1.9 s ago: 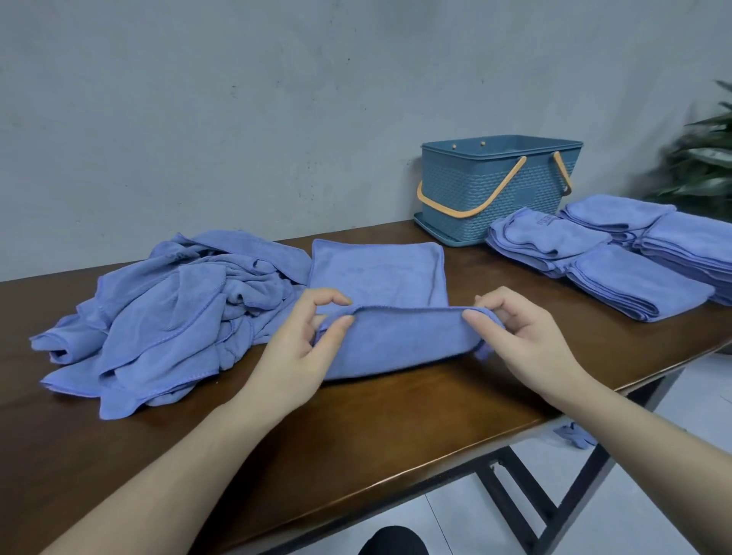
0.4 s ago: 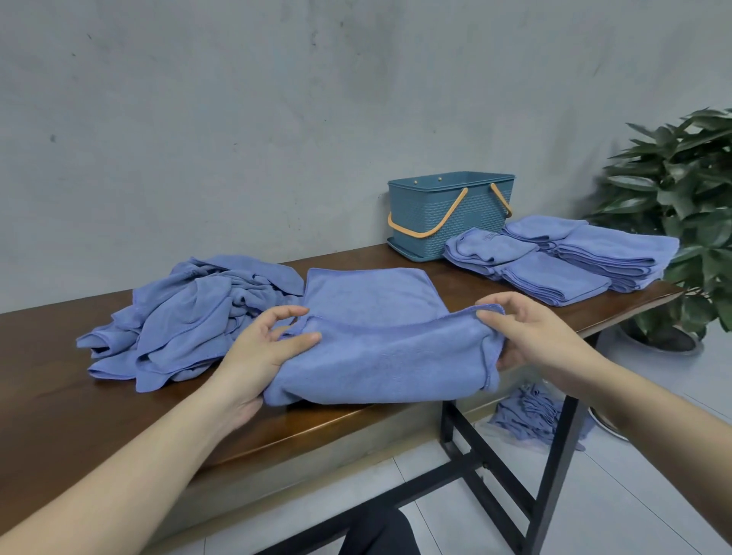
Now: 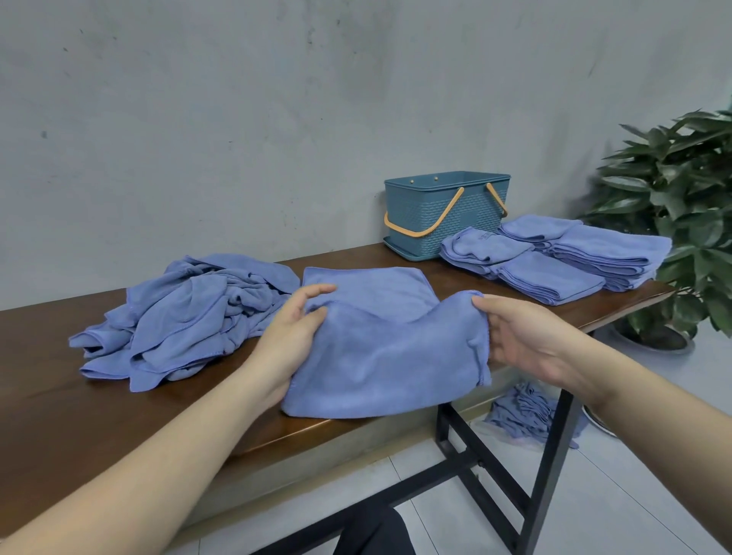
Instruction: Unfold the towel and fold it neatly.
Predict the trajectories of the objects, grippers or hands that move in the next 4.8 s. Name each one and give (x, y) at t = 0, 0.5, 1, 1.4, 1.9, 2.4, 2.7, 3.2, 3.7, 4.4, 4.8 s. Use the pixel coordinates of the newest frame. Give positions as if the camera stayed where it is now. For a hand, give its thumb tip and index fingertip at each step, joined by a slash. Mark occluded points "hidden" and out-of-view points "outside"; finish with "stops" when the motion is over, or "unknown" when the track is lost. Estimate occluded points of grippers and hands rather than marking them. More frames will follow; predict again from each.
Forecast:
blue microfiber towel: (383, 343) (392, 327) (394, 318) (389, 313) (380, 322) (374, 321) (376, 328) (373, 309) (374, 299) (388, 326) (386, 338)
left hand: (326, 309)/(340, 289) (329, 287)/(340, 262) (313, 265)/(319, 245) (308, 256)/(315, 244) (310, 267)/(312, 261) (305, 257)/(313, 252) (311, 277)/(320, 276) (320, 291)/(322, 279) (315, 329)/(331, 315) (311, 343)/(326, 335) (319, 297)/(319, 288)
right hand: (470, 300)/(454, 306) (483, 290)/(464, 295) (482, 275)/(459, 269) (461, 257)/(438, 247) (426, 256)/(407, 255) (420, 257)/(403, 250) (412, 270)/(400, 265) (419, 279)/(413, 258) (441, 314)/(432, 307) (465, 325)/(459, 317) (435, 290)/(434, 280)

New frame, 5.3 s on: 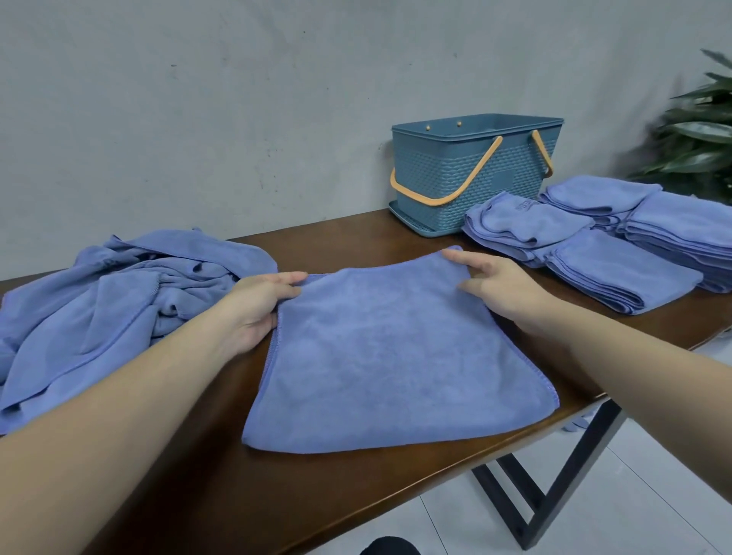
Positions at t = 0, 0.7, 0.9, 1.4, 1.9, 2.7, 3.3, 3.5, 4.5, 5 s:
blue microfiber towel: (395, 357) (385, 339) (389, 346) (384, 343) (380, 353) (382, 371) (393, 357) (389, 327) (380, 328) (369, 325)
left hand: (300, 295)/(307, 279) (278, 287)/(290, 285) (303, 295)/(303, 272) (294, 385)/(317, 374) (277, 447)/(291, 421) (242, 393)/(271, 426) (251, 332)/(286, 326) (275, 313)/(291, 275) (297, 317)/(303, 313) (307, 342)/(316, 347)
right hand: (466, 289)/(444, 256) (461, 261)/(437, 237) (453, 277)/(438, 251) (493, 349)/(472, 328) (523, 404)/(509, 386) (530, 414)/(508, 406) (531, 310)/(499, 300) (499, 282)/(467, 244) (457, 322)/(452, 288) (493, 317)/(465, 297)

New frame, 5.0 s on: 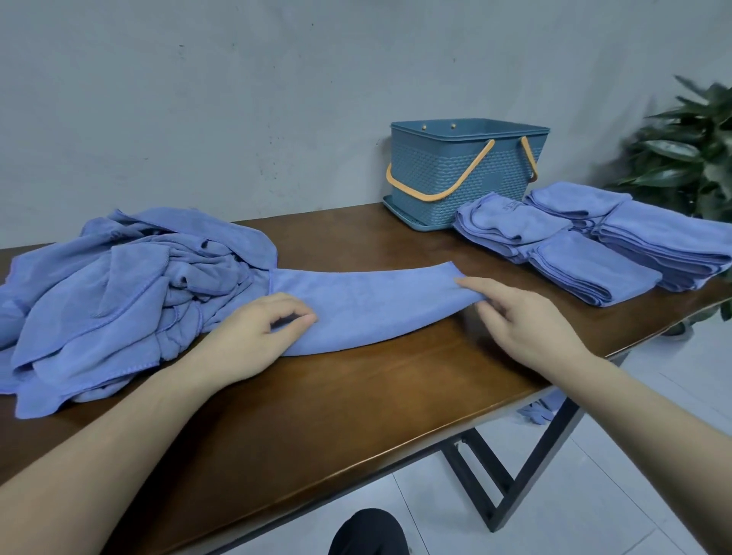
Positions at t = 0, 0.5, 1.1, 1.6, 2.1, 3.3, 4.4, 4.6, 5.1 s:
blue microfiber towel: (368, 306) (350, 310) (317, 295) (318, 310) (323, 312) (408, 276) (581, 213) (584, 195) (581, 192)
left hand: (310, 318)/(318, 324) (300, 293)/(310, 278) (270, 278)/(279, 265) (282, 299)/(285, 264) (289, 299)/(280, 273) (386, 266)/(379, 223) (558, 198)/(563, 178) (560, 182)/(573, 169) (551, 185)/(559, 185)
right hand: (481, 303)/(457, 283) (408, 296)/(399, 268) (257, 344)/(241, 312) (358, 334)/(343, 324) (357, 310)/(349, 300) (439, 281)/(462, 236) (643, 213)/(673, 186) (636, 203)/(633, 179) (624, 185)/(611, 185)

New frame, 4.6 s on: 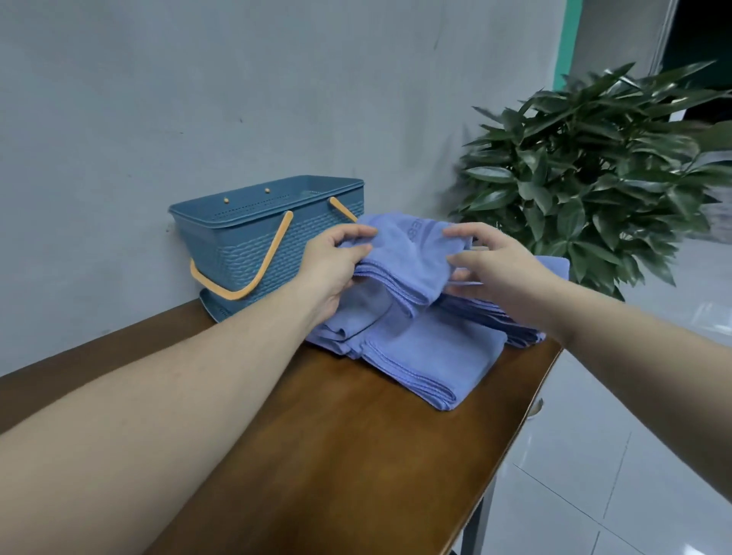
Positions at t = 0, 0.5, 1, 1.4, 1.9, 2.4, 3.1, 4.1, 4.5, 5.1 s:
blue microfiber towel: (406, 254) (415, 238) (408, 243) (395, 242) stops
left hand: (369, 250)/(376, 235) (381, 240)/(390, 237) (396, 255)/(395, 245) (369, 268)/(369, 257) (61, 519)/(105, 458) outside outside outside outside outside
right hand: (451, 264)/(441, 236) (445, 231)/(434, 232) (416, 256)/(418, 245) (389, 262)/(382, 236) (116, 471)/(77, 426) outside outside outside outside outside

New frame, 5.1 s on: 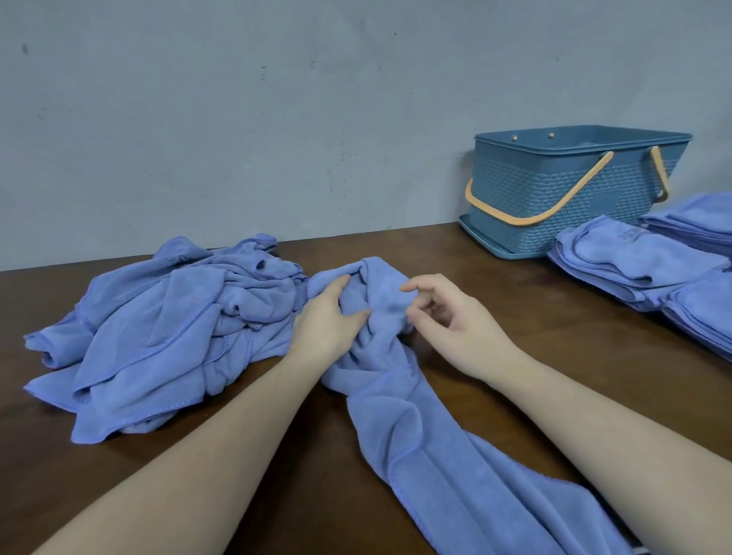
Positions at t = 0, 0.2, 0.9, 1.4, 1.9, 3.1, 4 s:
left hand: (367, 305)/(353, 276) (379, 313)/(390, 276) (398, 304)/(385, 272) (396, 288)/(402, 293) (398, 272)/(402, 274) (315, 258)/(313, 262) (311, 292)/(329, 286)
right hand: (411, 313)/(401, 293) (419, 286)/(423, 258) (446, 305)/(454, 291) (438, 275)/(404, 282) (422, 303)/(427, 291) (453, 326)/(450, 272) (454, 350)/(451, 311)

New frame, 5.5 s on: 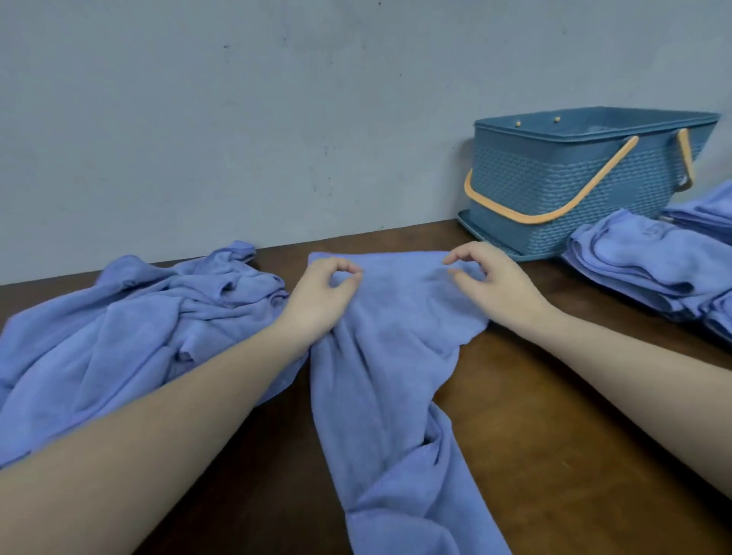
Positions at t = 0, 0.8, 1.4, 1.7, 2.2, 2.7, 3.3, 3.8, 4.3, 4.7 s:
blue microfiber towel: (389, 383) outside outside (523, 529) (533, 537) (538, 547) outside (573, 543) outside outside
left hand: (354, 278)/(359, 274) (356, 477)/(397, 430) (501, 519)/(479, 487) outside outside (445, 528)/outside outside (339, 465)/(351, 446) (315, 423)/(320, 437) (312, 441)/(316, 447)
right hand: (454, 274)/(445, 266) outside outside outside outside outside outside outside outside outside

